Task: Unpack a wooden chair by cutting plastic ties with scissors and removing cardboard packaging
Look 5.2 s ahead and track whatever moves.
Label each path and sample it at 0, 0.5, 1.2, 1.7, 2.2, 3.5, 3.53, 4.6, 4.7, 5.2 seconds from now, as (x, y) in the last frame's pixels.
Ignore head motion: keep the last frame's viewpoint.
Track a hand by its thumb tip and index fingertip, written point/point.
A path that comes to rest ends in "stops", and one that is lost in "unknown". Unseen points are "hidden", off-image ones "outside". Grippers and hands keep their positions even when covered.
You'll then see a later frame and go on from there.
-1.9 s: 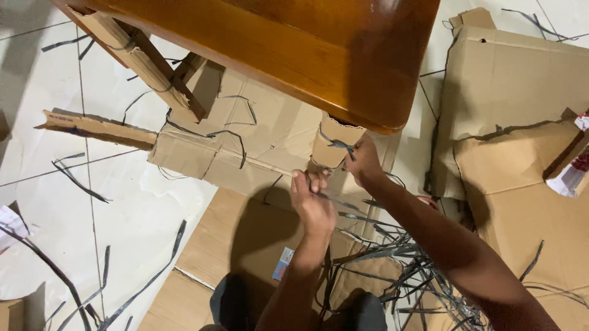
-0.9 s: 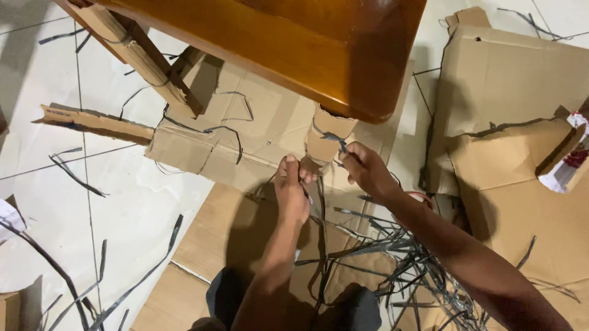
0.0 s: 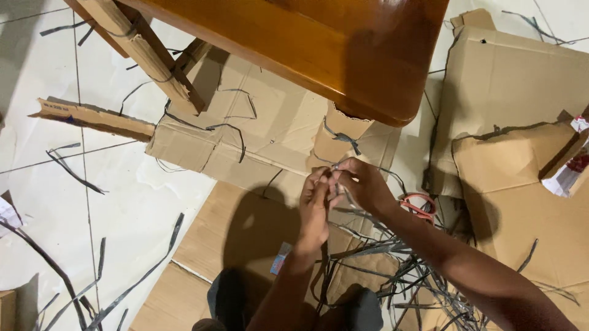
left hand: (326, 177)/(327, 172) (334, 183)/(334, 179) (329, 165)/(331, 170) (338, 169)/(337, 171) (335, 170)/(333, 176) (332, 173)/(334, 171) (332, 173)/(334, 171) (325, 171)/(325, 170) (330, 170)/(327, 171) (325, 164)/(324, 165)
right hand: (339, 176)/(336, 171) (344, 173)/(340, 169) (343, 171)/(336, 171) (344, 165)/(342, 160) (344, 171)/(340, 173) (341, 168)/(339, 169) (341, 168)/(339, 169) (361, 171)/(359, 170) (358, 177)/(349, 171) (359, 191)/(352, 186)

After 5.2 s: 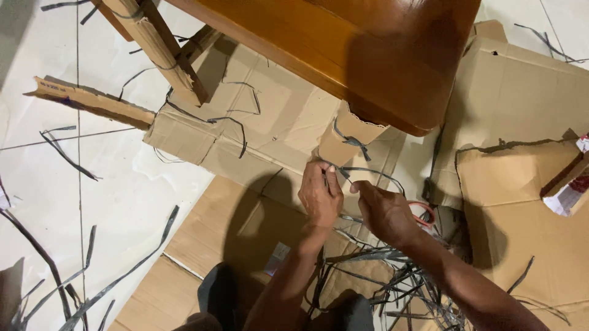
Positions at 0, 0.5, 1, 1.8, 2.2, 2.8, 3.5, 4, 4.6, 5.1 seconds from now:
red-handled scissors: (419, 214) (419, 214) (420, 214) (421, 210) (383, 222) (363, 208) (361, 207) (359, 214) (368, 219) (369, 217)
left hand: (329, 167)/(328, 169) (333, 171)/(332, 176) (340, 182)/(341, 185) (332, 189)/(332, 192) (333, 193)/(332, 200) (328, 192)/(329, 197) (327, 193)/(329, 193) (322, 198)/(322, 202) (315, 194)/(315, 194) (343, 174)/(319, 147)
right hand: (362, 198)/(354, 192) (359, 212)/(350, 204) (393, 216)/(391, 215) (410, 220)/(422, 216) (378, 235)/(372, 214) (353, 215)/(349, 198) (347, 211)/(347, 204) (346, 216)/(349, 210) (343, 228)/(335, 215) (365, 191)/(355, 181)

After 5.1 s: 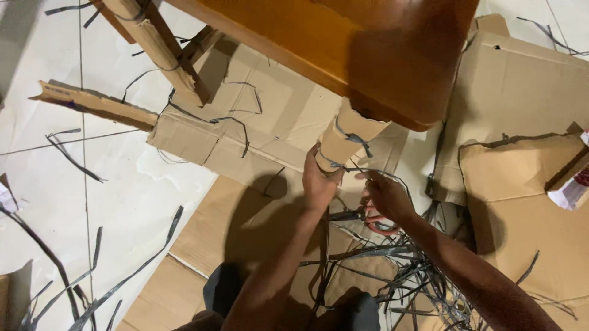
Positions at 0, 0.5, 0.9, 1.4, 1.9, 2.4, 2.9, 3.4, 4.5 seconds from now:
wooden chair: (336, 44) (336, 44) (336, 44) (336, 44) (336, 44) (336, 44) (336, 44) outside outside
rolled cardboard sleeve: (348, 136) (344, 142) (344, 142) (347, 140) (346, 131) (344, 132) (344, 133) (341, 136) (227, 117)
left hand: (342, 171)/(319, 144) (339, 165)/(326, 148) (343, 168)/(324, 145) (323, 172)/(321, 143) (331, 174)/(311, 147) (332, 168)/(305, 150) (275, 202)/(272, 184) (280, 182)/(277, 173) (258, 157)/(241, 151)
right hand: (365, 187)/(355, 178) (344, 175)/(344, 169) (349, 160)/(351, 164) (349, 146)/(349, 137) (343, 133)/(348, 116) (354, 148)/(357, 139) (353, 150)/(356, 148) (341, 161)/(347, 161) (339, 94)/(346, 93)

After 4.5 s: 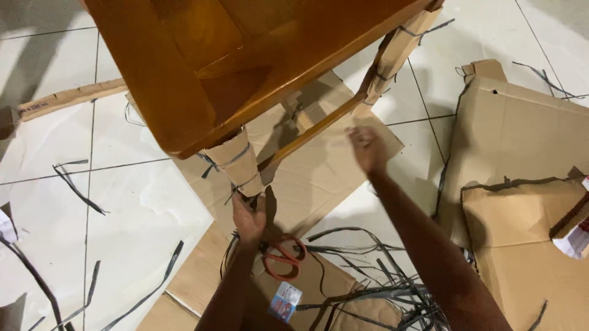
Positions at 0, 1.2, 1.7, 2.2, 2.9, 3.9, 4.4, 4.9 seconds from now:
wooden chair: (248, 55) (303, 51) (322, 44) (319, 18) (240, 7) (276, 56) (286, 67) (300, 73)
rolled cardboard sleeve: (235, 163) (233, 174) (231, 168) (217, 171) (199, 167) (231, 193) (241, 195) (243, 198)
left hand: (262, 195)/(246, 187) (259, 195)/(238, 187) (247, 200)/(242, 195) (249, 195)/(242, 172) (252, 177)/(237, 156) (257, 202)/(240, 183) (256, 211)/(228, 193) (209, 220)/(200, 223)
right hand: (343, 136)/(349, 135) (394, 123)/(406, 126) (393, 127)/(405, 128) (406, 109)/(427, 113) (449, 61)/(396, 78) (454, 62)/(382, 52) (452, 107)/(472, 92) (420, 94)/(425, 77)

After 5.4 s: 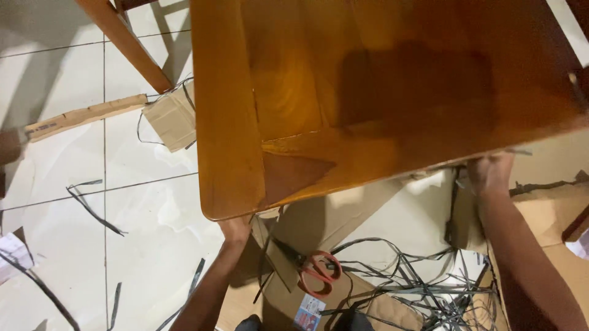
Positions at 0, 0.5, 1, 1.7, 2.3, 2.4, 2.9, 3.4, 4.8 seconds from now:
wooden chair: (368, 92) (385, 107) (357, 101) (370, 101) stops
folded cardboard strip with printed lining: (578, 232) (578, 232) (578, 232) (578, 232) (578, 232) (578, 232) outside outside (384, 242)
rolled cardboard sleeve: (266, 217) (270, 211) (259, 184) (247, 171) stops
tangled bunch of black plastic ties: (433, 285) (433, 285) (433, 285) (456, 321) (428, 298) (421, 293) (426, 307) stops
left hand: (238, 203)/(229, 203) (257, 209)/(234, 196) (272, 203)/(258, 196) (311, 235)/(299, 218) (389, 288)/(396, 289) (397, 293)/(401, 293) (376, 274)/(377, 269) (393, 265)/(393, 251) (354, 229)/(349, 222)
right hand: (474, 147)/(478, 140) (484, 169)/(494, 169) (449, 148)/(456, 146) (454, 260)/(458, 273) (433, 308)/(433, 309) (432, 300)/(432, 299) (565, 246)/(575, 229) (473, 283)/(471, 287) (366, 243)/(372, 219)

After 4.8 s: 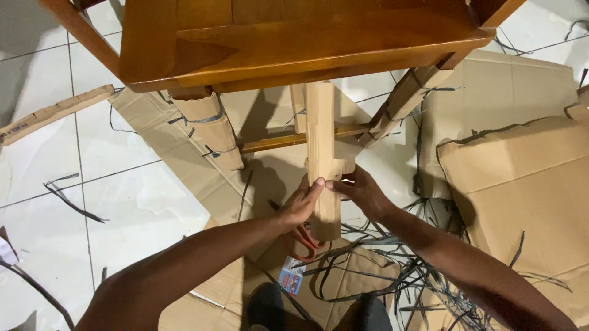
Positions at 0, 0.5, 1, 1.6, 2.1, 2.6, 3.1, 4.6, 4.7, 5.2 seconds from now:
folded cardboard strip with printed lining: (323, 158) (310, 184) (315, 153) (310, 147) (310, 151) (311, 134) (308, 140) stops
left hand: (319, 179)/(318, 179) (328, 225)/(326, 216) (302, 168)/(292, 147) (295, 155)/(283, 142) (290, 168)/(287, 154) (282, 147)/(278, 128) (283, 147)/(286, 126) (290, 122)/(288, 134) (293, 124)/(293, 140) (290, 129)/(285, 135)
right hand: (325, 184)/(333, 166) (329, 188)/(333, 181) (325, 156)/(315, 151) (317, 147)/(316, 123) (328, 154)/(328, 141) (333, 136)/(340, 120) (328, 149)/(326, 129) (327, 136)/(329, 130) (328, 136)/(329, 130) (329, 142)/(326, 131)

